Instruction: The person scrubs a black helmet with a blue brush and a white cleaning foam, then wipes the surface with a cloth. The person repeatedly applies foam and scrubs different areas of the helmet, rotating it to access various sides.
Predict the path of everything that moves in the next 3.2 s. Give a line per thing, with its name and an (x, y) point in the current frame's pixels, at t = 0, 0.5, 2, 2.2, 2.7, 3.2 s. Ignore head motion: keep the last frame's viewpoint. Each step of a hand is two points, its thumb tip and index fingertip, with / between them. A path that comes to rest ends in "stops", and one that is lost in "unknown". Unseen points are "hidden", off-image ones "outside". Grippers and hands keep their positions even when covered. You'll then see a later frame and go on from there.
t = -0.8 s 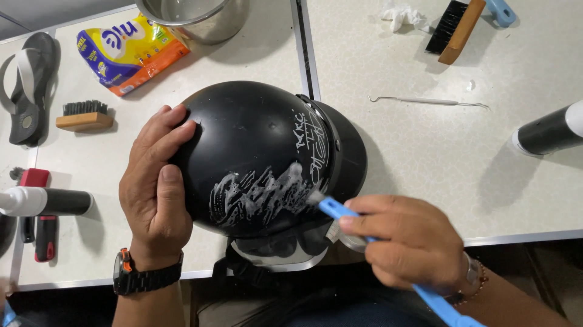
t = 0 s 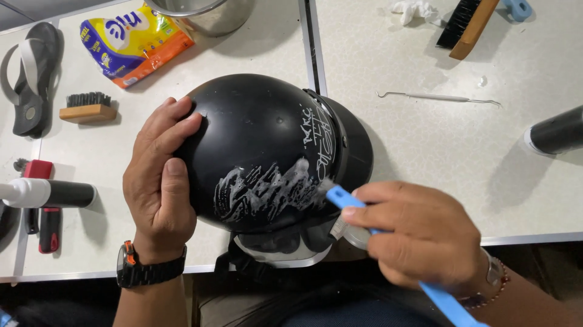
black helmet: (273, 156) (272, 156) (256, 161) (250, 162) (240, 166) (247, 162)
blue toothbrush-style brush: (401, 257) (383, 256) (317, 282) (311, 285) (293, 290) (367, 249)
right hand: (369, 234)/(374, 244) (357, 254)/(366, 258) (304, 286)/(319, 283) (299, 295)/(312, 282) (278, 295)/(299, 286) (314, 223)/(351, 257)

